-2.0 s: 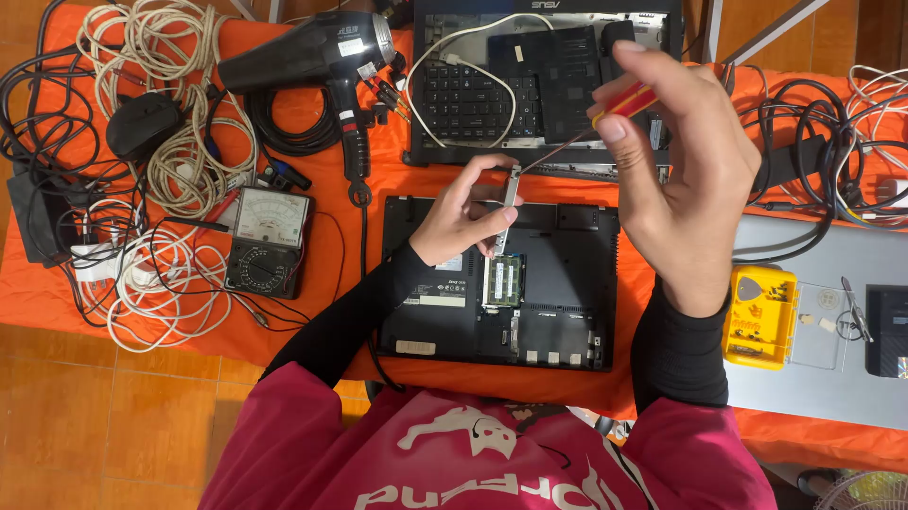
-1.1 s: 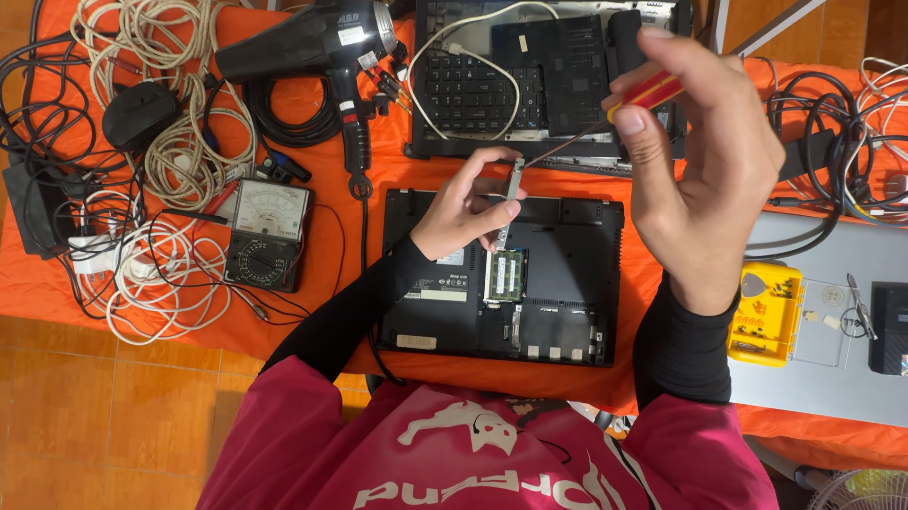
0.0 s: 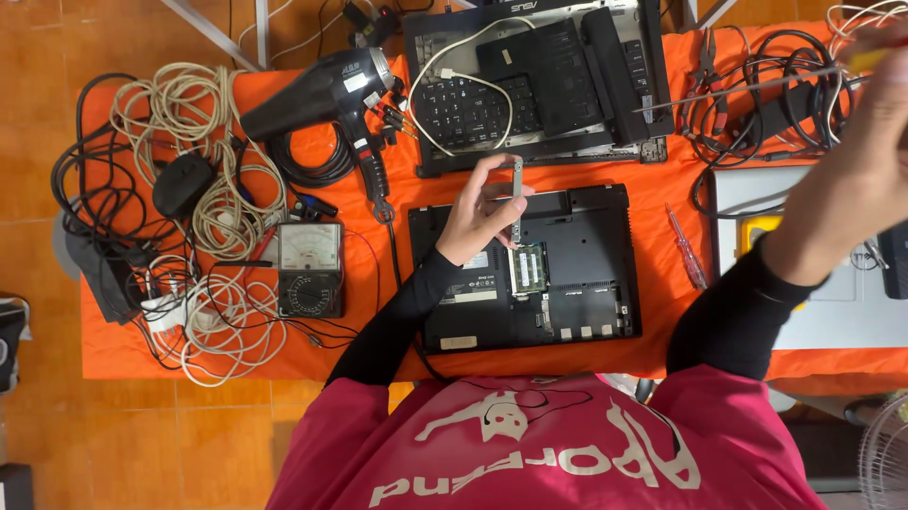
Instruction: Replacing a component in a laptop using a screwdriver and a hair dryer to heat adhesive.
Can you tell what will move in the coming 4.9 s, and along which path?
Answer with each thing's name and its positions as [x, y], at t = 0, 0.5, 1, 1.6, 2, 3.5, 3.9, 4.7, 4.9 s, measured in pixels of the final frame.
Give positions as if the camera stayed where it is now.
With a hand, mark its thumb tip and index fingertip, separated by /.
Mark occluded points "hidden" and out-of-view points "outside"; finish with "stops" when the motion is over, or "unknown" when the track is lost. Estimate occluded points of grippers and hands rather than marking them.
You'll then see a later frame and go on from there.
red and yellow screwdriver: [802, 76] hidden hidden outside outside [884, 322] [884, 329] outside outside
silver SSD with white label: [516, 198] [502, 183] [509, 187] [535, 177] [528, 180] [505, 196] [504, 200] [523, 198] [533, 185]
dark metal drive caddy: [515, 198] [500, 183] [507, 187] [532, 177] [525, 180] [502, 197] [503, 200] [521, 198] [530, 186]
left hand: [520, 203]/[513, 159] [504, 183]/[496, 140] [514, 182]/[504, 142] [540, 173]/[529, 130] [531, 180]/[521, 136] [507, 196]/[491, 157] [508, 202]/[492, 164] [528, 195]/[513, 155] [540, 186]/[520, 145]

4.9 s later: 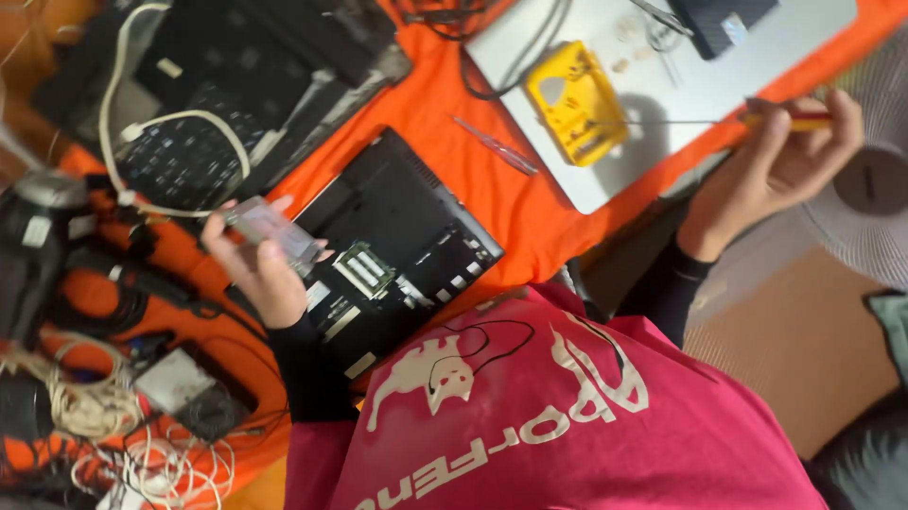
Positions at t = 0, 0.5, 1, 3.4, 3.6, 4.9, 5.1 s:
red and yellow screwdriver: [738, 122] [749, 138] [742, 136] [441, 120] stops
silver SSD with white label: [275, 235] [280, 228] [275, 224] [277, 213] [278, 213] [298, 190] [297, 193]
dark metal drive caddy: [272, 238] [277, 232] [272, 227] [274, 215] [276, 215] [294, 192] [293, 194]
left hand: [271, 241]/[235, 203] [273, 230]/[234, 197] [267, 226]/[227, 190] [263, 215]/[235, 183] [261, 214]/[234, 182] [271, 199]/[309, 156] [270, 203]/[303, 152]
right hand: [784, 115]/[838, 98] [790, 129]/[842, 122] [784, 128]/[818, 117] [652, 356]/[655, 363] [497, 441]/[490, 462] [322, 235]/[252, 138] [321, 233]/[255, 138]

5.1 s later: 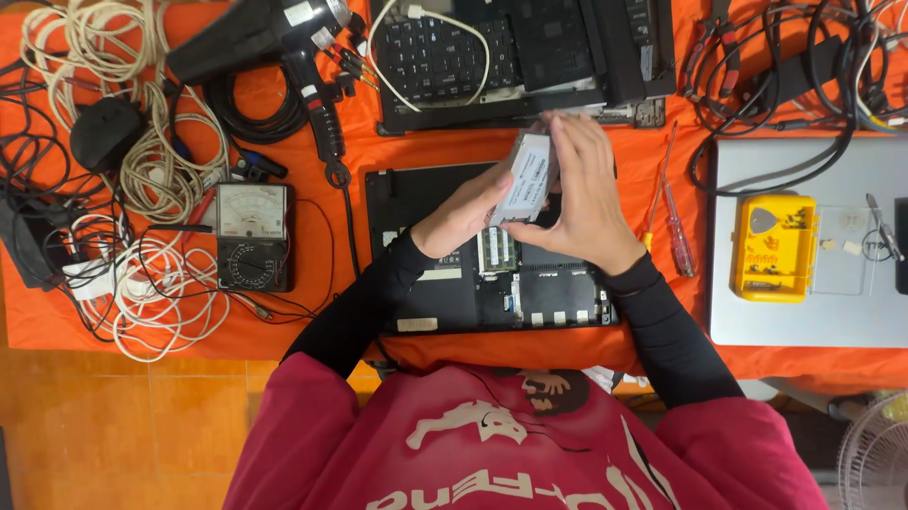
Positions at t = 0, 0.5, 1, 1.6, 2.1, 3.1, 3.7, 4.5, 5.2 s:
silver SSD with white label: [524, 180] [546, 196] [547, 195] [548, 195] [544, 197] [530, 221] [522, 234] [528, 212] [524, 236]
dark metal drive caddy: [519, 178] [535, 188] [534, 186] [534, 184] [531, 186] [521, 213] [513, 226] [515, 209] [514, 230]
left hand: [505, 173]/[543, 150] [518, 242]/[510, 181] [453, 497]/[464, 487] [478, 502]/[492, 496] outside/[498, 499] [515, 282]/[519, 146] [511, 288]/[523, 171] [509, 269]/[511, 155] [505, 289]/[515, 172]
right hand: [502, 223]/[556, 121] [516, 239]/[560, 137] [513, 235]/[566, 131] [513, 234]/[567, 130] [512, 236]/[564, 131] [515, 262]/[541, 161] [514, 279]/[530, 173] [523, 264]/[535, 158] [526, 282]/[534, 179]

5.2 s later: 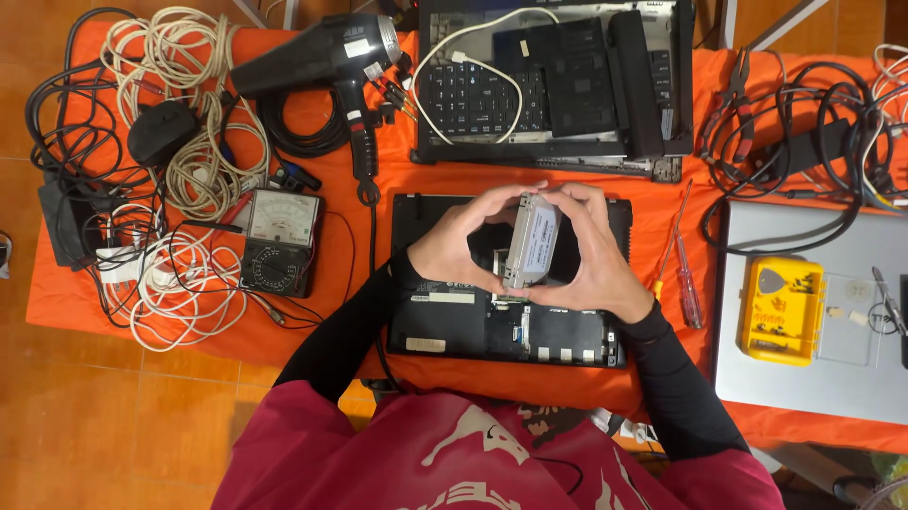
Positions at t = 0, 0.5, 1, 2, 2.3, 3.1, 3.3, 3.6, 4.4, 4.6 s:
silver SSD with white label: [533, 242] [600, 215] [602, 188] [561, 237] stops
dark metal drive caddy: [522, 241] [503, 196] [483, 144] [246, 130] [255, 139] [308, 121] [337, 127] [350, 125] [355, 130] [358, 128]
black hair dryer: [325, 55] [325, 55] [325, 55] [325, 55] [329, 79] [475, 79] [481, 140] [524, 165] [533, 169] [552, 170]
left hand: [509, 296]/[529, 187] [504, 251]/[488, 138] [483, 200]/[457, 113] [245, 170]/[216, 131] [250, 169]/[225, 137] [297, 152]/[283, 124] [317, 140]/[308, 113] [293, 131]/[314, 85] [306, 129]/[348, 83] [318, 137]/[351, 88]
right hand: [527, 295]/[545, 196] [580, 270]/[621, 159] [657, 175]/[623, 168] [423, 149]/[428, 120] [329, 133]/[372, 134] [459, 165]/[474, 149] [474, 205]/[478, 189] [504, 227]/[510, 234] [522, 226]/[519, 220] [534, 227]/[531, 223]

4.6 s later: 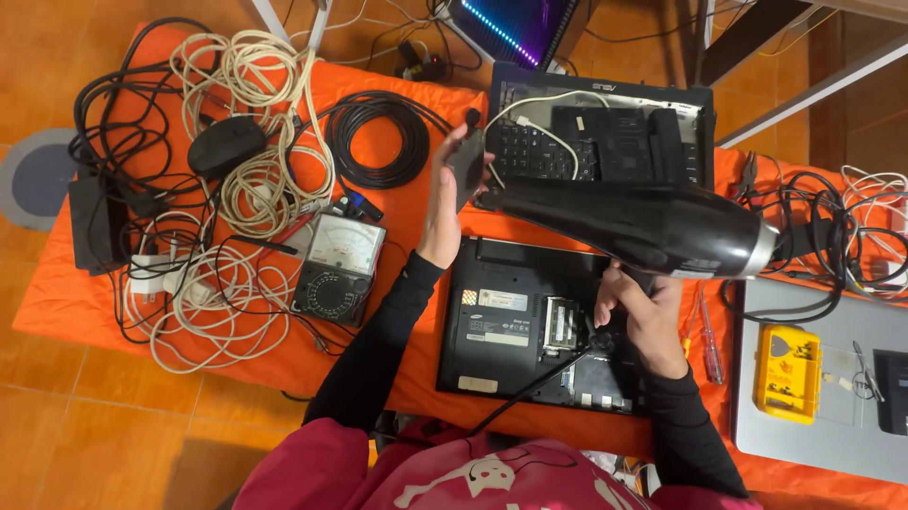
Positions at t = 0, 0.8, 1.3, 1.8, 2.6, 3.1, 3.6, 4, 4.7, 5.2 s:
dark metal drive caddy: [467, 167] [511, 185] [528, 196] [526, 200] [531, 205] [531, 192] [519, 195] [489, 175] [522, 217] [520, 215]
black hair dryer: [645, 227] [675, 233] [679, 234] [681, 230] [687, 230] [691, 221] [686, 222] [661, 235] [681, 238] [681, 235]
left hand: [437, 170]/[460, 131] [490, 193]/[500, 171] [522, 238]/[509, 146] [539, 247]/[525, 162] [543, 252]/[533, 163] [540, 241]/[522, 160] [512, 230]/[511, 153] [464, 175]/[489, 138] [523, 204]/[524, 164] [511, 201]/[515, 169]
right hand: [614, 274]/[611, 271] [641, 279]/[639, 284] [646, 282]/[644, 282] [648, 278]/[647, 281] [652, 276]/[649, 278] [657, 268]/[654, 266] [655, 270]/[651, 269] [633, 287]/[632, 284] [643, 284]/[643, 288] [648, 280]/[645, 279]

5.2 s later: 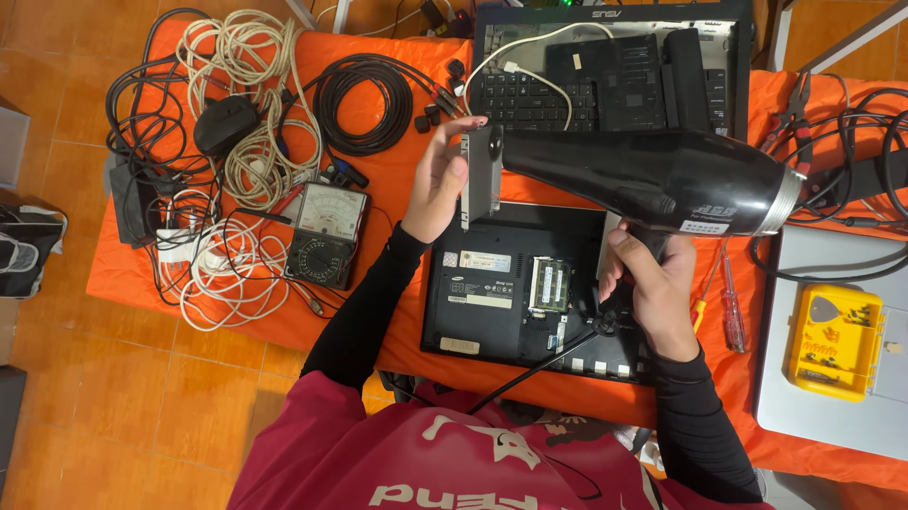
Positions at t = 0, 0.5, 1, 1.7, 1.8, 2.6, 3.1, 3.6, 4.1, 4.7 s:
dark metal drive caddy: [481, 173] [488, 170] [492, 171] [482, 160] [484, 158] [460, 141] [461, 146] [461, 159] [486, 170] [542, 115]
black hair dryer: [660, 180] [673, 178] [674, 180] [664, 184] [662, 178] [640, 188] [644, 183] [652, 186] [689, 172] [812, 198]
left hand: [463, 158]/[476, 123] [477, 174]/[489, 124] [491, 194]/[494, 128] [471, 183]/[482, 118] [467, 184]/[481, 119] [447, 165]/[455, 103] [429, 159]/[451, 101] [429, 129]/[463, 118] [457, 141]/[480, 140] [532, 96]/[533, 90]
right hand: [618, 234]/[617, 233] [622, 234]/[620, 234] [622, 235]/[621, 235] [618, 239]/[615, 237] [617, 235]/[617, 231] [603, 244]/[603, 243] [606, 240]/[606, 236] [609, 240]/[612, 235] [641, 230]/[637, 227] [728, 237]/[721, 229]

